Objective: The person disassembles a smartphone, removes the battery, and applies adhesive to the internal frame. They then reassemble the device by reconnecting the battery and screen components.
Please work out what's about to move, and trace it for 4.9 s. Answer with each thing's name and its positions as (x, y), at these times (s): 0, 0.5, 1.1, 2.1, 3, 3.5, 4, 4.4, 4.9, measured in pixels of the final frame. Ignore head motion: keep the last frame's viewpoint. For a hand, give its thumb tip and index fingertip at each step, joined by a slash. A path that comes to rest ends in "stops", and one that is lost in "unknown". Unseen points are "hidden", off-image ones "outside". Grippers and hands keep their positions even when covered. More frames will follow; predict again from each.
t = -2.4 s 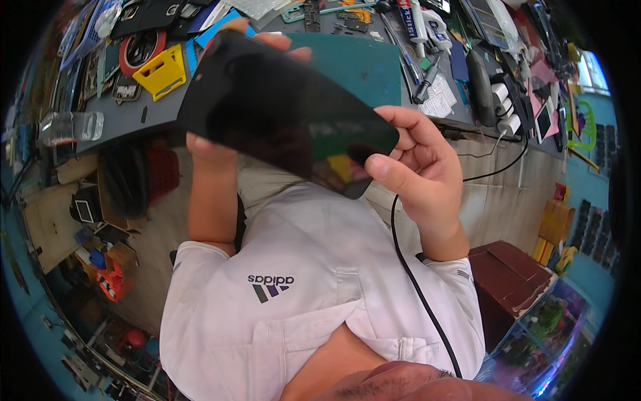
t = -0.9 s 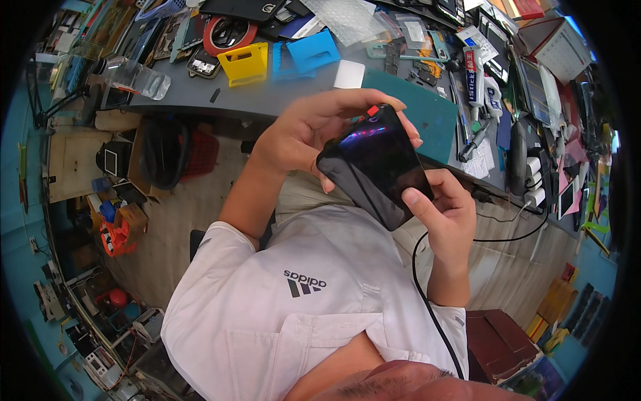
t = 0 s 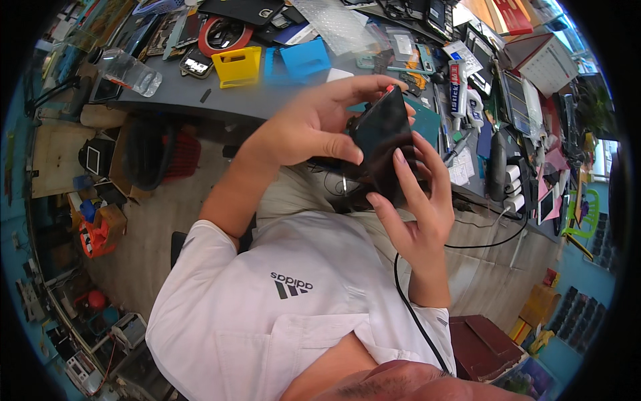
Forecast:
black smartphone: (381, 148) (406, 122) (402, 107) (373, 110) stops
phone motherboard with copper foil: hidden hidden (410, 67) (392, 77) (397, 84) (397, 79) stops
left hand: (364, 163)/(395, 82) (452, 104)/(422, 60) (371, 51)/(417, 80) (358, 55)/(407, 92) (369, 70)/(407, 102) (364, 64)/(407, 97) stops
right hand: (370, 198)/(394, 153) (438, 133)/(405, 100) (437, 128)/(405, 97) (403, 99)/(417, 70) (417, 95)/(429, 89) (424, 92)/(428, 82) (417, 91)/(423, 83) stops

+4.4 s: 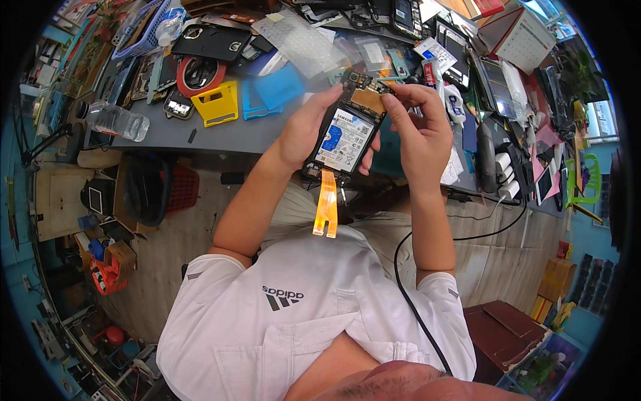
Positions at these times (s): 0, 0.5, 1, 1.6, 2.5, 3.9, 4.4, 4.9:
black smartphone: (349, 129) (349, 130) (349, 130) (348, 130) (346, 131) (346, 186) stops
phone motherboard with copper foil: (367, 93) (367, 94) (368, 95) (369, 97) (369, 95) (365, 197) (374, 216) (371, 223)
left hand: (337, 83)/(382, 110) (338, 84)/(383, 110) (336, 84)/(383, 111) (335, 83)/(383, 112) (332, 78)/(382, 113) (332, 161)/(379, 165) (346, 200)/(370, 165) (348, 217)/(365, 168)
right hand: (388, 101)/(395, 90) (389, 100)/(396, 90) (391, 102)/(396, 90) (393, 111)/(404, 101) (399, 108)/(407, 97) (398, 175)/(396, 157) (389, 188)/(384, 173) (390, 192)/(389, 181)

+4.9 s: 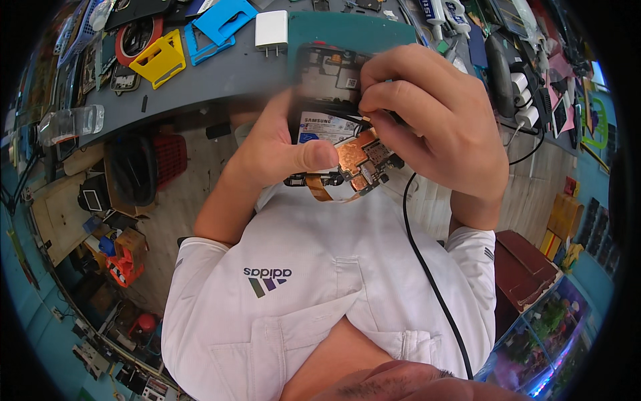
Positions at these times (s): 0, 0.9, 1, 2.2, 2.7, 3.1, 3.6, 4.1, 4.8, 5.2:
black smartphone: (329, 118) (333, 123) (333, 122) (334, 131) (336, 131) (337, 129) (332, 124) (328, 123) (326, 119) (327, 117)
phone motherboard with copper foil: (367, 160) (362, 172) (363, 172) (376, 153) (377, 160) (373, 161) (367, 152) (368, 149) (374, 148) (367, 151)
tiny black camera module: hidden hidden hidden (411, 89) (406, 95) (405, 117) (413, 132) (421, 123) (418, 136) (409, 155)
left hand: (331, 158)/(349, 89) (335, 187)/(370, 92) (334, 186)/(369, 94) (330, 123)/(375, 98) (332, 130)/(373, 101) (325, 129)/(369, 99) (317, 120)/(362, 90) (317, 125)/(364, 91) (332, 135)/(362, 96) (333, 148)/(358, 89)
right hand: (388, 116)/(383, 102) (412, 96)/(406, 79) (415, 95)/(407, 78) (419, 95)/(417, 78) (410, 107)/(428, 77) (406, 115)/(440, 127) (408, 138)/(427, 138) (421, 138)/(429, 128) (412, 145)/(426, 133) (407, 162)/(415, 153)

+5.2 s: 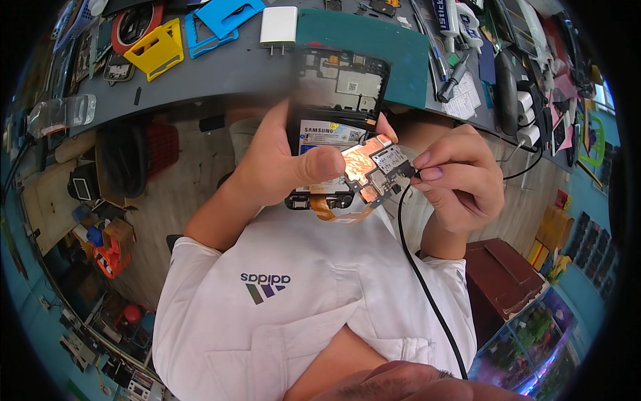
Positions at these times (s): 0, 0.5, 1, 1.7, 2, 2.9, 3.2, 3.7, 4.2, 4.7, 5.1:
black smartphone: (337, 128) (335, 128) (333, 126) (337, 131) (340, 134) (341, 136) (342, 136) (343, 138) (348, 143) stops
phone motherboard with copper foil: (377, 168) (379, 162) (379, 161) (381, 165) (382, 168) (384, 171) (385, 170) (383, 173) (391, 177) stops
tiny black camera module: (417, 173) (401, 181) (401, 179) (400, 184) (400, 187) (402, 188) (399, 187) (400, 190) (405, 190) (407, 192) (404, 195)
left hand: (344, 166)/(369, 99) (353, 166)/(367, 97) (350, 162)/(366, 95) (353, 169)/(371, 103) (353, 170)/(372, 102) (357, 169)/(374, 108) (360, 166)/(376, 110) (355, 166)/(377, 114) (359, 163)/(378, 109) (353, 162)/(377, 113) (353, 166)/(377, 115)
right hand: (413, 180)/(423, 173) (400, 185)/(410, 179) (394, 183)/(418, 190) (391, 191)/(423, 189) (389, 192)/(412, 188) (391, 199)/(410, 185) (389, 201)/(405, 188) (388, 197)/(409, 194) (388, 190)/(435, 215) (398, 187)/(445, 217) (400, 184)/(445, 220)

